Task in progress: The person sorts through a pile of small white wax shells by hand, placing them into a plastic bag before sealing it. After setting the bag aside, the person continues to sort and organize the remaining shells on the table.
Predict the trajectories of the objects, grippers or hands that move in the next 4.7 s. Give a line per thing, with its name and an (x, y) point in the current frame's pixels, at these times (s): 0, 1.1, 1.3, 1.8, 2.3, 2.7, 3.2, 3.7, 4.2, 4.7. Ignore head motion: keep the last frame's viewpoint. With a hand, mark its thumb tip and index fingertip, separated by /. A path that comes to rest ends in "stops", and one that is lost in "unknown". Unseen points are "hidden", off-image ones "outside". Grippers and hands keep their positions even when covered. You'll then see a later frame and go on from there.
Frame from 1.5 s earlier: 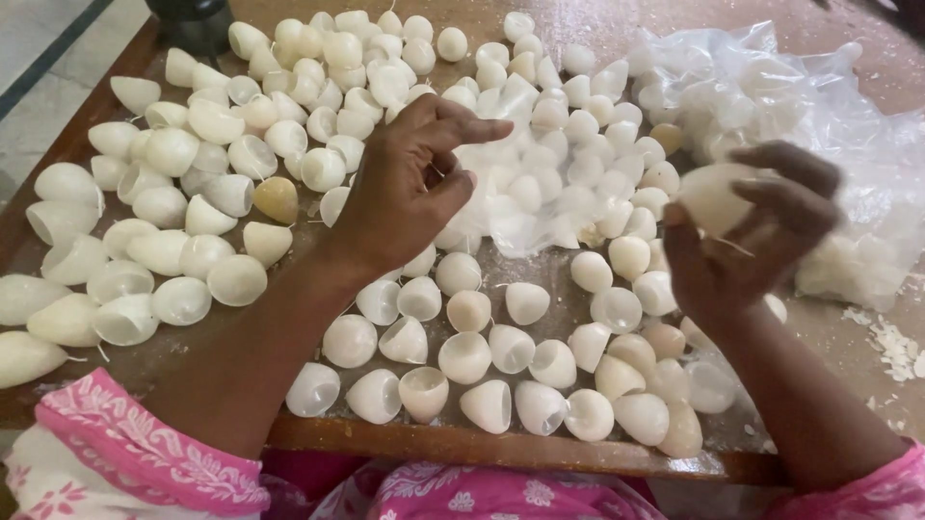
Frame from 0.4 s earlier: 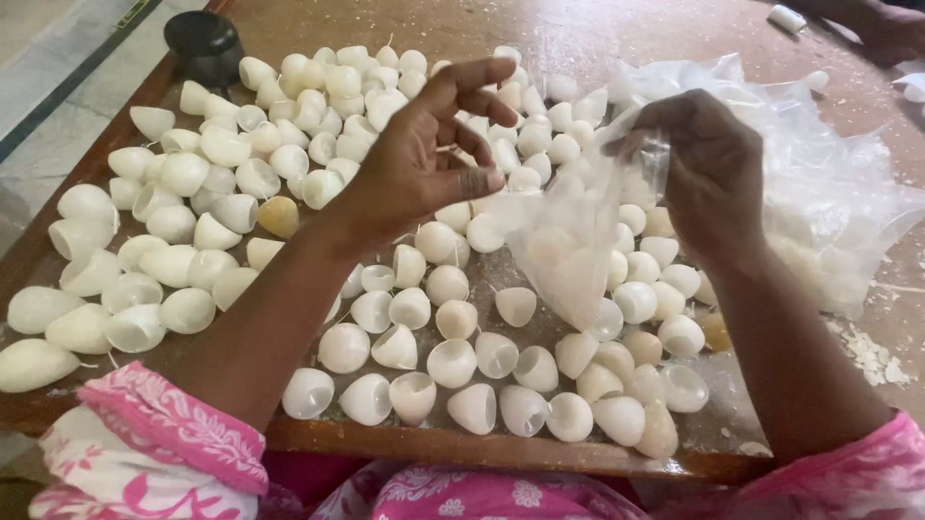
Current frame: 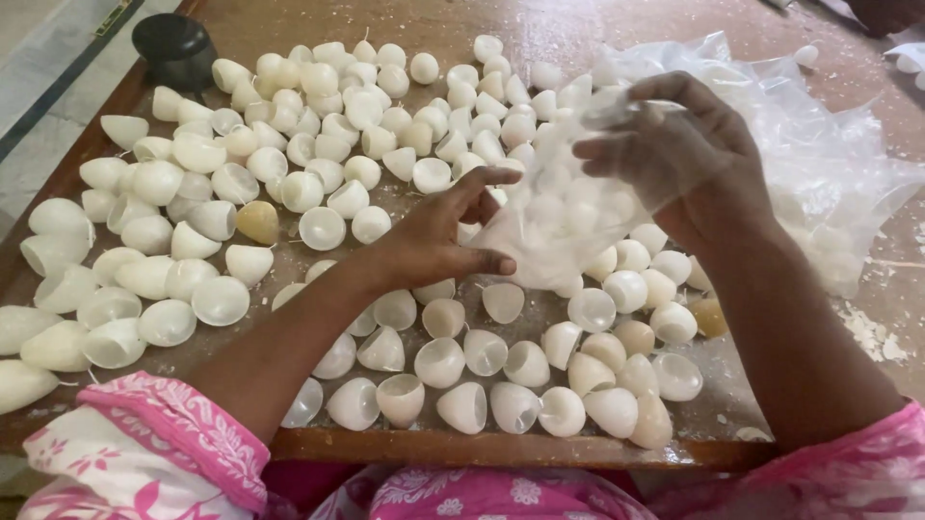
clear plastic bag: (571, 202) (536, 218) (545, 210) (539, 213) (540, 220) (539, 226) (533, 242) (536, 227) (525, 239) (539, 253)
left hand: (508, 284)/(520, 174) (489, 191)/(485, 198) (486, 192)/(481, 196) (480, 189)/(481, 182) (482, 195)/(485, 186) (479, 190)/(481, 179) (457, 183)/(474, 178) (487, 196)/(498, 182) (481, 201)/(485, 168) (497, 226)/(508, 218)
right hand: (646, 109)/(641, 99) (586, 207)/(562, 213) (603, 191)/(573, 202) (621, 185)/(601, 174) (621, 191)/(594, 178) (636, 194)/(609, 184) (637, 198)/(615, 211) (621, 177)/(622, 152) (596, 198)/(584, 193) (643, 193)/(608, 200)

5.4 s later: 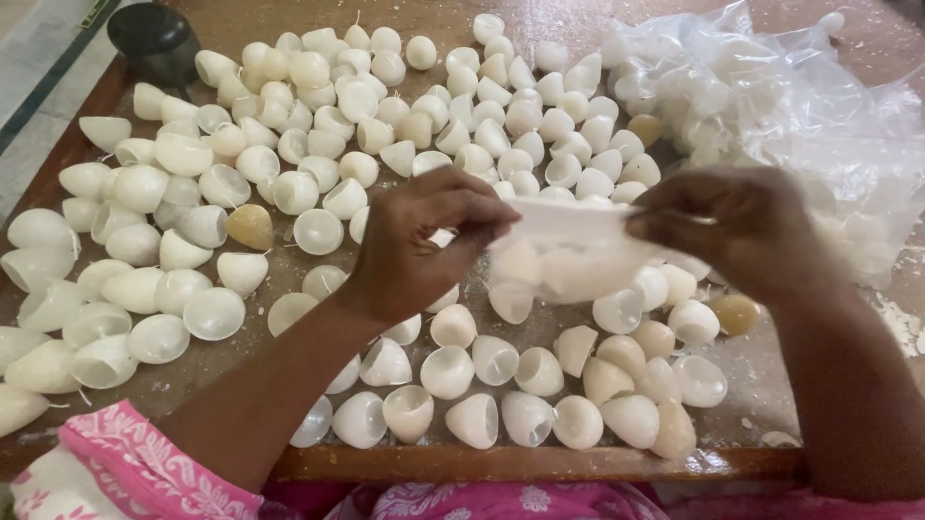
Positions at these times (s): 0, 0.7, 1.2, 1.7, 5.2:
left hand: (501, 230)/(510, 226) (468, 204)/(485, 205) (470, 214)/(484, 218) (438, 182)/(438, 163) (634, 279)/(665, 239)

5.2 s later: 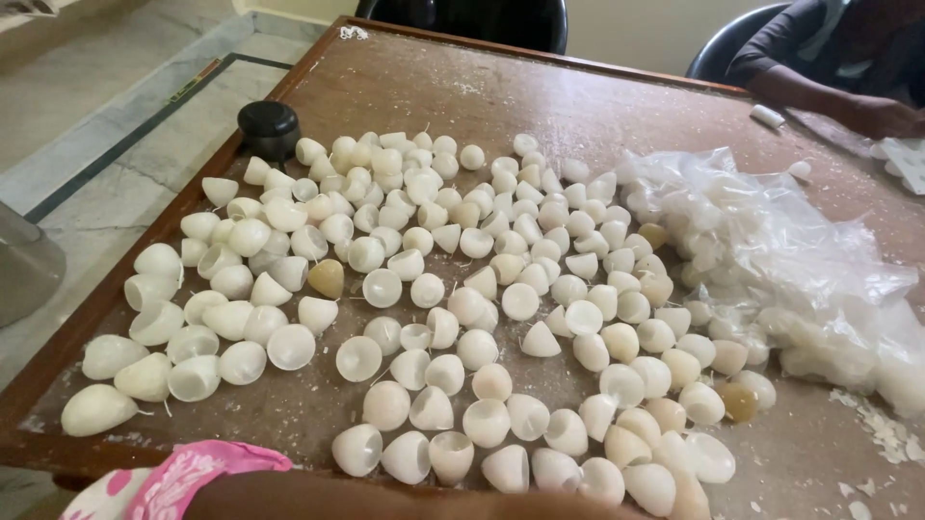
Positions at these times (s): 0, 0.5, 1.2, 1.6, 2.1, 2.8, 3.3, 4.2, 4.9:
clear plastic bag: hidden hidden (573, 351) (556, 316) (564, 297) (512, 242) (589, 306) (577, 308) (542, 300)
left hand: (656, 377)/(681, 348) (721, 503)/(720, 469) (539, 341)/(548, 310) (510, 294)/(512, 269) (496, 272)/(498, 246) (467, 211)/(443, 170) (575, 371)/(570, 299) (558, 350)/(560, 297) (526, 286)/(514, 247)

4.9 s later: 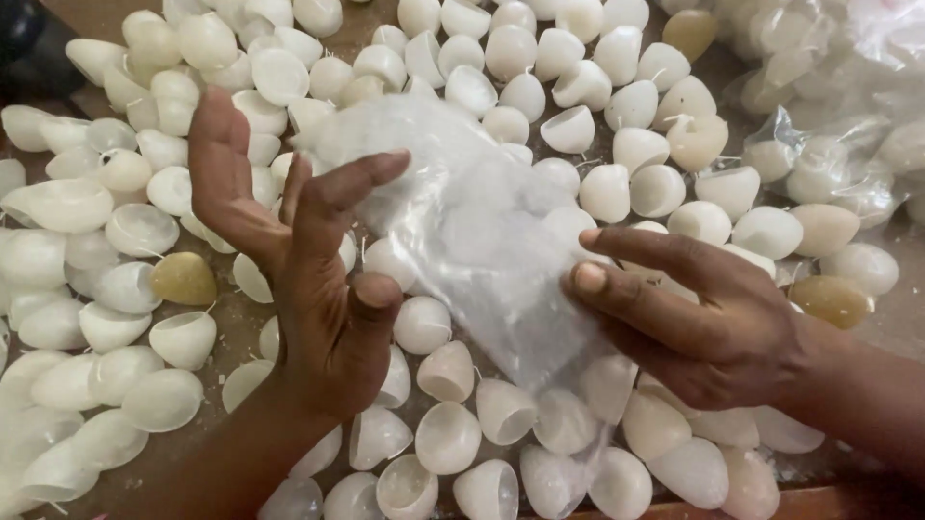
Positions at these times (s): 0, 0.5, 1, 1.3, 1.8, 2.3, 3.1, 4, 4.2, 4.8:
clear plastic bag: (470, 246) (528, 284) (531, 288) (504, 298) (490, 291) (478, 291) (470, 306) (414, 269) (411, 253) (406, 268)
white wax shell with wick: (551, 243) (551, 243) (551, 243) (551, 243) (551, 243) (551, 243) (573, 326) (322, 264) stops
left hand: (383, 282)/(378, 182) (499, 440)/(552, 269) (487, 351)/(488, 238) (443, 280)/(430, 253) (429, 246)/(415, 216) (399, 218)/(379, 215) (412, 227)/(392, 225) (505, 332)/(528, 325) (496, 338)/(507, 333) (478, 325)/(490, 318)
right hand: (587, 308)/(575, 260) (602, 456)/(569, 392) (678, 242)/(668, 250) (719, 150)/(712, 163) (595, 308)/(594, 277) (600, 266)/(606, 249) (586, 361)/(614, 330) (586, 285)/(579, 272) (588, 262)/(563, 205) (565, 290)/(556, 235)

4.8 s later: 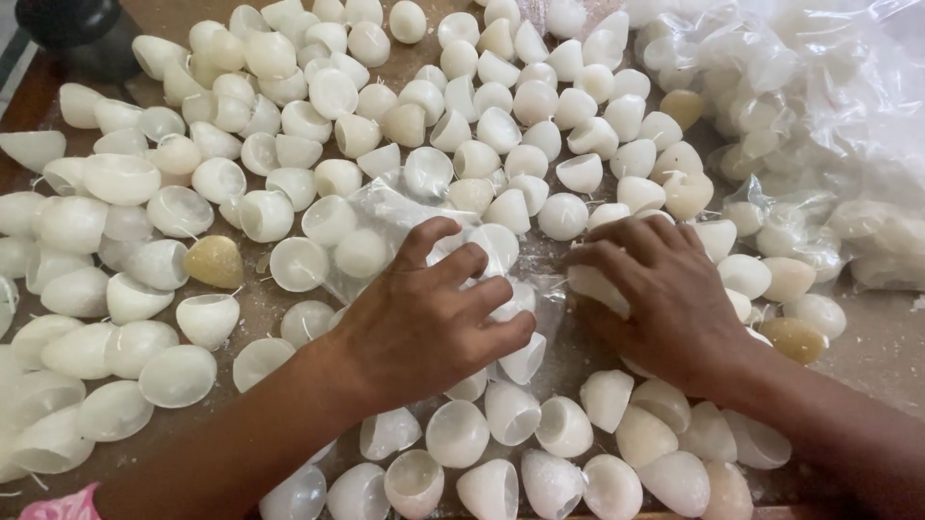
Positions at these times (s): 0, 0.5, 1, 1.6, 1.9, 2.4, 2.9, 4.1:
clear plastic bag: (441, 267) (461, 280) (456, 281) (452, 286) (452, 284) (455, 280) (463, 287) (456, 267)
white wax shell with wick: (596, 285) (601, 279) (482, 310) (482, 310) (482, 310) (482, 310) hidden hidden
white wax shell with wick: hidden hidden hidden (549, 286) (552, 276) (546, 277) (517, 284) hidden
left hand: (503, 328)/(516, 323) (487, 279)/(491, 277) (467, 281)/(480, 279) (476, 284)/(478, 277) (467, 283)/(474, 279) (477, 285)/(476, 276) (482, 286)/(479, 276) (411, 221)/(397, 206)
right hand: (577, 308)/(575, 256) (597, 315)/(621, 275) (602, 279)/(585, 265) (554, 315)/(545, 260) (603, 273)/(602, 246) (573, 305)/(556, 251) (574, 306)/(555, 247) (649, 252)/(640, 249)

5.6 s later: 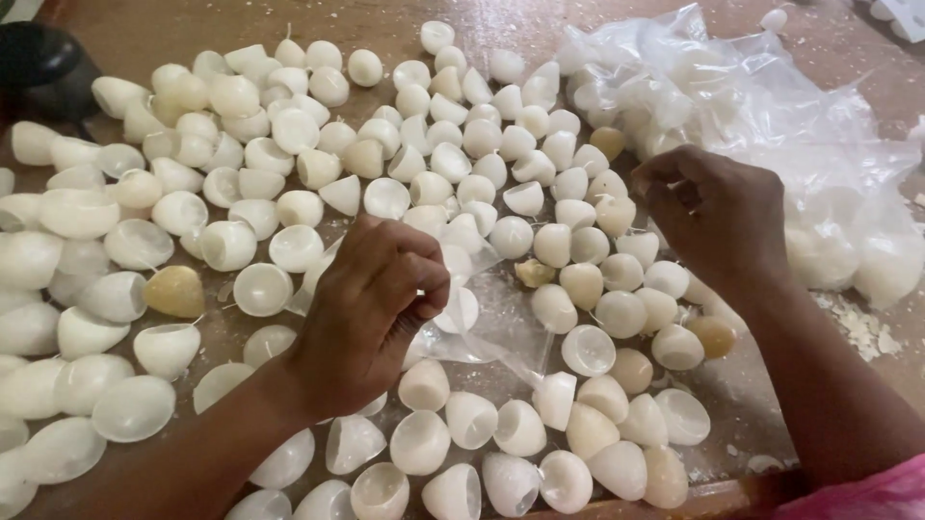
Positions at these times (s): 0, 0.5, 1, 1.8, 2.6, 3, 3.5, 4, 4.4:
clear plastic bag: (462, 311) (477, 308) (470, 316) (484, 306) (473, 312) (466, 318) (476, 310) (496, 281) (563, 409)
white wax shell with wick: hidden hidden hidden hidden (633, 214) (596, 243) (544, 285) hidden hidden
left hand: (437, 296)/(431, 291) (446, 300)/(442, 293) (451, 295)/(443, 290) (457, 299)/(450, 293) (456, 297)/(442, 293) (449, 298)/(436, 296) (443, 287)/(428, 287) (456, 258)/(416, 226) (451, 410)/(500, 263)
right hand: (644, 183)/(645, 175) (595, 265)/(581, 228) (609, 227)/(602, 228) (678, 169)/(661, 166) (646, 242)/(664, 231) (576, 288)/(567, 257) (522, 299)/(523, 281) (590, 181)/(582, 147) (594, 282)/(557, 264)

